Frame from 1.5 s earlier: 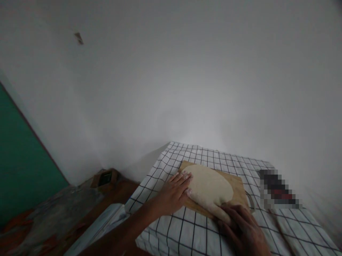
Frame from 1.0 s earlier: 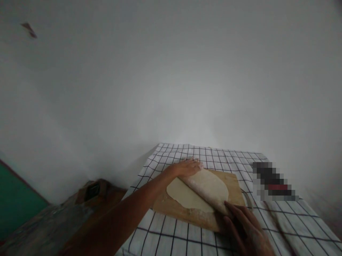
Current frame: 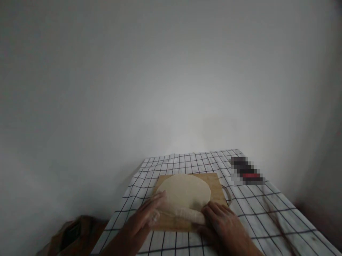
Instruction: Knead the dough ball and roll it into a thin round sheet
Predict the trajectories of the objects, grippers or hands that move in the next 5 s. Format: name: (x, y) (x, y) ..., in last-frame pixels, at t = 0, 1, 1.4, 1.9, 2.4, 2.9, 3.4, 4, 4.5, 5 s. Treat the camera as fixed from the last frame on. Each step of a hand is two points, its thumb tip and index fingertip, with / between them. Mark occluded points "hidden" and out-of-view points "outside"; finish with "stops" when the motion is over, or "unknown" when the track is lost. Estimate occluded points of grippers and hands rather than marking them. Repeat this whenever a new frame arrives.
flat dough sheet: (184, 192) (184, 192) (179, 197) (178, 193) (173, 187) (171, 167) (177, 161) (187, 206) (189, 208) (184, 201)
wooden rolling pin: (182, 213) (181, 165) stops
left hand: (155, 214)/(164, 196) (175, 170)/(177, 171) (175, 171)/(177, 170) (171, 168)/(173, 165) (165, 158)/(166, 155) (157, 140)/(158, 139) (164, 160)/(166, 158) (163, 192)/(167, 193) (176, 188)/(178, 180) (177, 173)/(176, 174)
right hand: (203, 223)/(202, 217) (194, 172)/(193, 170) (191, 175)/(193, 178) (192, 170)/(194, 171) (191, 165)/(193, 165) (190, 145)/(195, 147) (192, 163)/(195, 161) (204, 191)/(202, 191) (202, 183)/(200, 179) (198, 170)/(199, 173)

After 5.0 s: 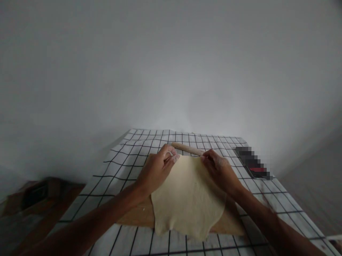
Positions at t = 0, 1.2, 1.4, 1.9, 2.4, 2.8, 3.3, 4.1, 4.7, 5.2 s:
flat dough sheet: (188, 197) (184, 179) (188, 183) stops
wooden rolling pin: (194, 151) (199, 150) (199, 151) (233, 183) (231, 198) (241, 184) (240, 196) (239, 191) (251, 182) (243, 204)
left hand: (177, 156)/(175, 156) (215, 206)/(220, 183) (200, 173)/(206, 163) (193, 174)/(204, 169) (254, 212)/(251, 187) (259, 171)/(251, 159) (253, 187)/(244, 168) (202, 195)/(210, 190) (217, 163)/(223, 160) (191, 173)/(199, 163)
right hand: (204, 157)/(204, 160) (207, 156)/(205, 155) (207, 155)/(208, 154) (249, 203)/(247, 197) (252, 224)/(243, 212) (260, 205)/(249, 198) (258, 213)/(247, 202) (255, 211)/(256, 202) (254, 201)/(257, 207) (251, 224)/(253, 228)

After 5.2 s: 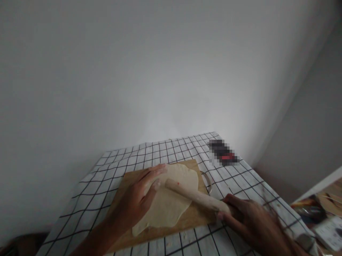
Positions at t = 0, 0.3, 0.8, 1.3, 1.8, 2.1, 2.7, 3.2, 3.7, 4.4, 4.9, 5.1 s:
wooden rolling pin: (198, 197) (193, 197) (193, 167) (195, 204) (193, 187) (191, 176) (195, 203) (188, 175) (188, 167) (188, 172) (194, 161) (193, 154)
left hand: (161, 182)/(168, 170) (179, 190)/(187, 174) (192, 149)/(195, 148) (188, 190)/(193, 173) (188, 167)/(191, 157) (187, 151)/(188, 149) (183, 212)/(189, 186) (184, 161)/(188, 154) (186, 150)/(188, 149) (152, 165)/(158, 157) (159, 159)/(164, 156) (154, 155)/(160, 151)
right hand: (220, 210)/(225, 212) (215, 206)/(222, 210) (216, 159)/(220, 166) (217, 192)/(225, 205) (215, 178)/(222, 187) (212, 165)/(219, 174) (215, 195)/(224, 206) (206, 169)/(213, 176) (207, 161)/(212, 168) (205, 180)/(210, 173) (207, 158)/(212, 168) (209, 158)/(214, 173)

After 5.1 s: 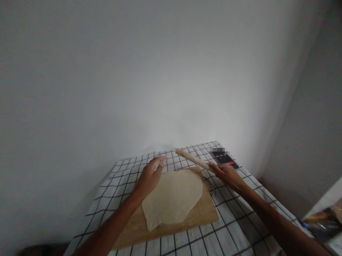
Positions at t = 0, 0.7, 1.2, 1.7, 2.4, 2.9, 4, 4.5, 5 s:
wooden rolling pin: (197, 161) (188, 173) (184, 170) (182, 176) (194, 157) (193, 162) (166, 165) stops
left hand: (164, 161)/(168, 158) (153, 164)/(156, 163) (153, 164)/(156, 163) (153, 164)/(157, 163) (155, 166)/(158, 164) (157, 168)/(160, 169) (162, 177)/(167, 174) (162, 176)/(166, 175) (166, 178)/(170, 178)
right hand: (211, 164)/(216, 178) (206, 173)/(218, 182) (205, 174)/(218, 182) (205, 177)/(217, 183) (214, 166)/(223, 176) (211, 170)/(220, 177) (189, 169)/(184, 169) (185, 172)/(183, 173) (182, 169)/(183, 171)

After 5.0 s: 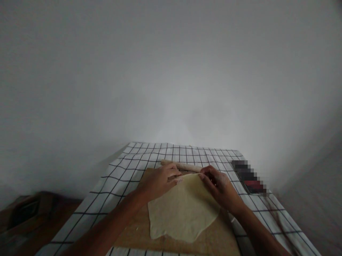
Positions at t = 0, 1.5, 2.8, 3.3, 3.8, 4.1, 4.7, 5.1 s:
flat dough sheet: (183, 206) (175, 205) (184, 214) (186, 169) (183, 198) (183, 193) (182, 191) (180, 193)
wooden rolling pin: (187, 168) (187, 168) (187, 168) (187, 168) (187, 168) (187, 166) (197, 150) (228, 229)
right hand: (203, 175)/(201, 177) (203, 212)/(198, 179) (218, 187)/(215, 185) (208, 176)/(204, 176) (208, 184)/(201, 180) (208, 169)/(205, 167) (207, 165)/(208, 165) (255, 241)/(262, 239)

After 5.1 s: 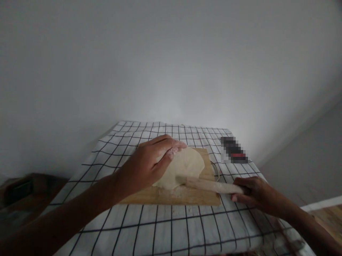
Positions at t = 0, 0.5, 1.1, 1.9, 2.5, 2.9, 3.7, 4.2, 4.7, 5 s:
wooden rolling pin: (211, 186) (217, 171) (230, 179) (231, 171) (241, 182) (232, 184) (189, 190) (178, 242) (165, 207) (161, 247)
left hand: (175, 153)/(187, 151) (208, 158)/(211, 152) (220, 191)/(219, 171) (202, 170)/(203, 155) (199, 161)/(199, 146) (199, 169)/(197, 153) (189, 166)/(188, 150) (196, 222)/(193, 187) (177, 168)/(178, 154) (173, 211)/(177, 183)
right hand: (232, 194)/(237, 193) (224, 182)/(233, 183) (230, 200)/(237, 195) (222, 188)/(232, 189) (216, 182)/(224, 181) (215, 188)/(223, 184) (205, 176)/(217, 185) (215, 204)/(225, 206) (207, 186)/(207, 181) (207, 212)/(215, 204)

